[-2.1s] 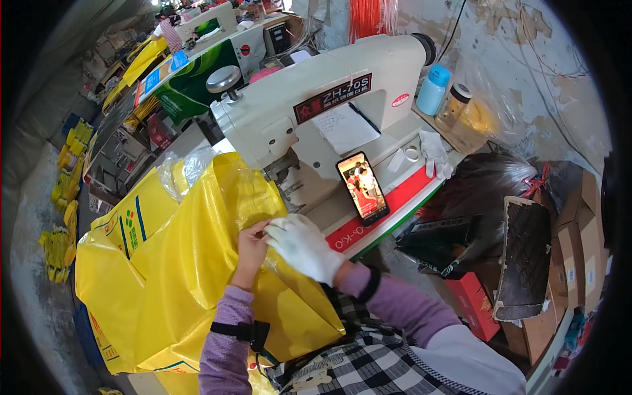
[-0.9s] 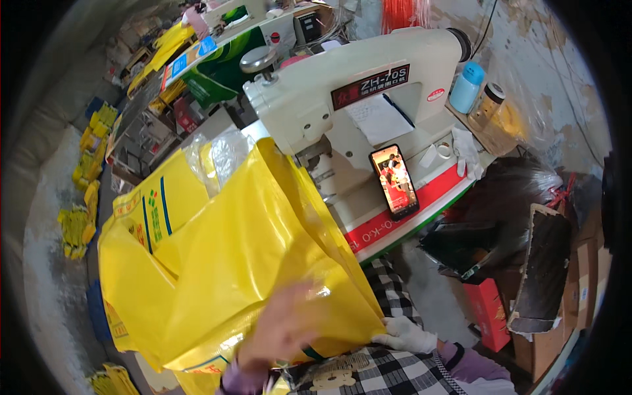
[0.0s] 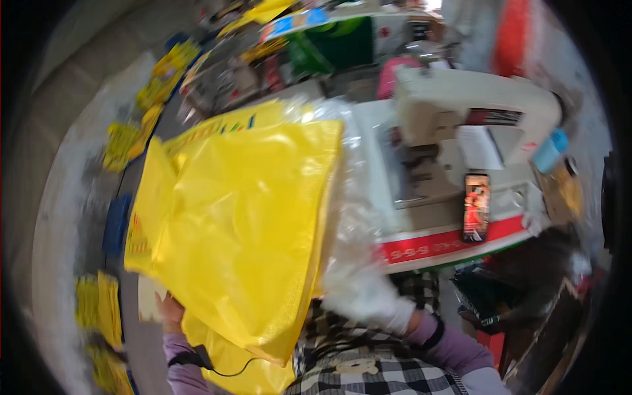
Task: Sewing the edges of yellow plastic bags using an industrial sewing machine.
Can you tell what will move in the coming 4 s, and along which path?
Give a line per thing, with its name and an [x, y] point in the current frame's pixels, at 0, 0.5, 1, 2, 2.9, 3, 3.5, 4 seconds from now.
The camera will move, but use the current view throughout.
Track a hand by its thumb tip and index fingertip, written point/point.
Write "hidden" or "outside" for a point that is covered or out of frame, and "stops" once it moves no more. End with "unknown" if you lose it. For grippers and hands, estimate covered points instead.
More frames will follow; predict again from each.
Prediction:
yellow plastic bag with clear liner: [242, 227] [203, 271] [222, 369] [232, 341] [204, 333] stops
yellow plastic bag with clear liner: [222, 125] [222, 125] [222, 125] [222, 125] [216, 207] [219, 205] [244, 214] [214, 236]
left hand: [154, 288]/[173, 281] [215, 337]/[219, 330] outside outside [306, 215]/[290, 189] [284, 220]/[274, 193] [286, 247]/[284, 255] [292, 261]/[290, 270]
right hand: [333, 305]/[324, 284] [332, 177]/[318, 152] [288, 350]/[293, 341] [302, 308]/[294, 293] [323, 216]/[323, 210] [305, 219]/[314, 204] [296, 272]/[298, 265] [315, 305]/[299, 293]

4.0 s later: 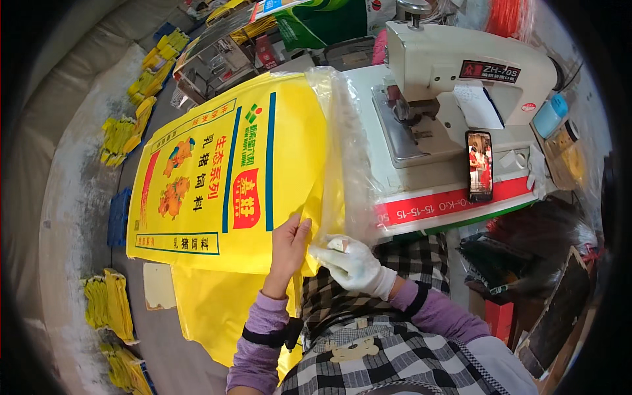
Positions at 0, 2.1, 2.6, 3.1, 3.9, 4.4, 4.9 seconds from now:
yellow plastic bag with clear liner: [227, 178] [241, 228] [262, 198] [304, 205] [274, 124] [280, 177] [280, 176]
left hand: [305, 219]/[303, 229] [190, 336]/[190, 335] [253, 92]/[258, 85] [372, 113]/[384, 113] [308, 141]/[319, 121] [364, 279]/[363, 260] [378, 291]/[380, 301]
right hand: [329, 263]/[313, 249] [359, 161]/[339, 144] [397, 251]/[390, 228] [443, 295]/[442, 281] [403, 189]/[406, 167] [374, 236]/[371, 223] [408, 239]/[399, 225]

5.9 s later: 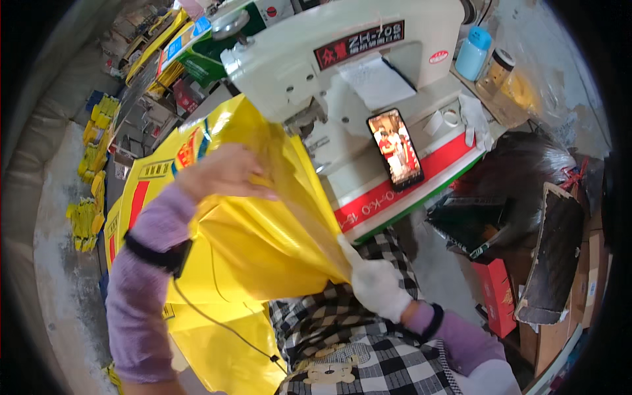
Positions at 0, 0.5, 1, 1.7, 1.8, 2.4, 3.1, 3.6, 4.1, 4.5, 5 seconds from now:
yellow plastic bag with clear liner: [237, 207] [229, 215] [224, 236] [227, 238] [227, 239] [209, 191] [214, 176] [196, 159] [187, 241] [179, 248] [192, 243]
left hand: [270, 206]/[248, 190] [374, 264]/[371, 254] [326, 285]/[315, 275] [350, 315]/[350, 312] [350, 316]/[351, 312] [297, 232]/[287, 221] [130, 146]/[112, 110] [45, 176]/[44, 165] [250, 307]/[248, 263] [245, 191]/[241, 175] [282, 218]/[282, 208]
right hand: [356, 274]/[345, 235] [323, 257]/[323, 241] [354, 298]/[354, 258] [349, 286]/[344, 282] [348, 284]/[342, 281] [348, 252]/[338, 221] [320, 274]/[312, 263] [285, 269]/[284, 256] [316, 340]/[322, 333] [336, 323]/[337, 316] [285, 219]/[291, 214]

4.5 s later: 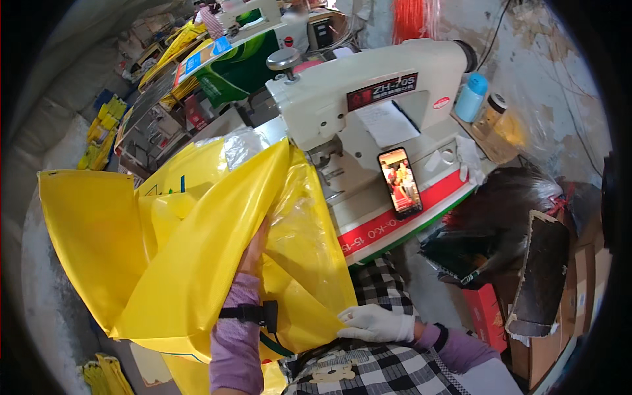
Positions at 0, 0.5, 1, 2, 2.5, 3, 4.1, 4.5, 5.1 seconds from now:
yellow plastic bag with clear liner: [193, 257] [211, 251] [220, 248] [203, 268] [215, 223] [175, 251] [207, 392] [219, 381] [197, 369]
left hand: [259, 211]/[254, 196] [290, 239]/[291, 230] [305, 233]/[308, 214] [300, 185]/[302, 185] [177, 325]/[171, 303] [143, 338]/[135, 332] outside outside [252, 357]/[242, 352]
right hand: [342, 334]/[342, 329] [299, 238]/[304, 235] [301, 228]/[301, 226] [367, 335]/[372, 328] [338, 302]/[336, 288] [291, 316]/[282, 307] [263, 312]/[250, 308] [288, 306]/[284, 305] [308, 368]/[300, 365]

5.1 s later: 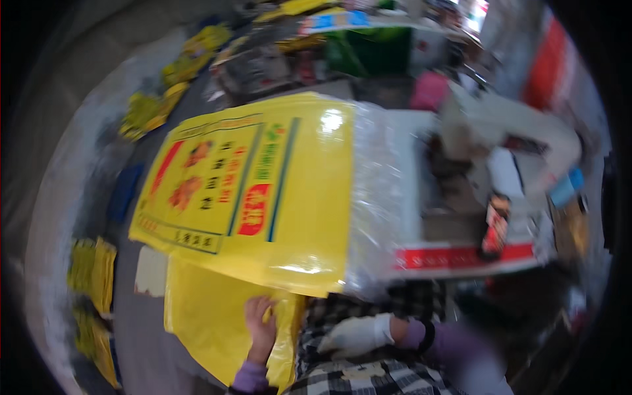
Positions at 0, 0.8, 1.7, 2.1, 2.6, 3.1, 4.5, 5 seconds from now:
yellow plastic bag with clear liner: [247, 188] [249, 179] [249, 175] [248, 181] [251, 179] [248, 182] [242, 220] [233, 219]
left hand: [276, 317]/[271, 308] [363, 235]/[359, 231] [328, 233]/[325, 235] [324, 232]/[330, 220] [319, 240]/[309, 243] [306, 234]/[296, 242] [200, 352]/[196, 343] [198, 366]/[192, 362]
right hand: [331, 353]/[323, 347] [386, 242]/[391, 236] [377, 245]/[385, 232] [340, 251]/[346, 245] [337, 266]/[340, 260] [319, 266]/[316, 263] [379, 209]/[372, 196] [352, 190]/[346, 171]

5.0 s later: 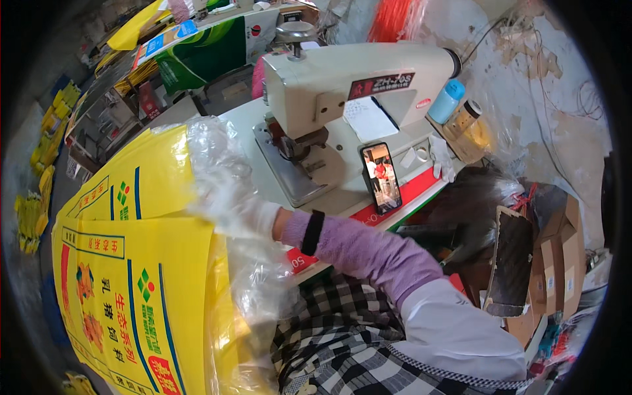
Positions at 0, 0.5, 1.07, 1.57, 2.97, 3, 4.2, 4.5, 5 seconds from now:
yellow plastic bag with clear liner: [138, 301] [159, 279] [226, 245] [205, 211] [219, 216] [219, 216] [225, 214] [221, 221] [208, 243]
left hand: outside [111, 168]/[113, 162] [253, 163]/[267, 158] [299, 266]/[310, 250] [298, 291]/[311, 294] [303, 288]/[313, 293] [288, 229]/[253, 209] [334, 319]/[326, 320] [260, 328]/[267, 325]
right hand: [207, 224]/[191, 209] [291, 293]/[279, 278] [380, 300]/[371, 287] [346, 299]/[335, 279] [302, 245]/[292, 232] [300, 253]/[291, 241] [329, 290]/[327, 252] [290, 216]/[291, 204] [339, 309]/[324, 295]

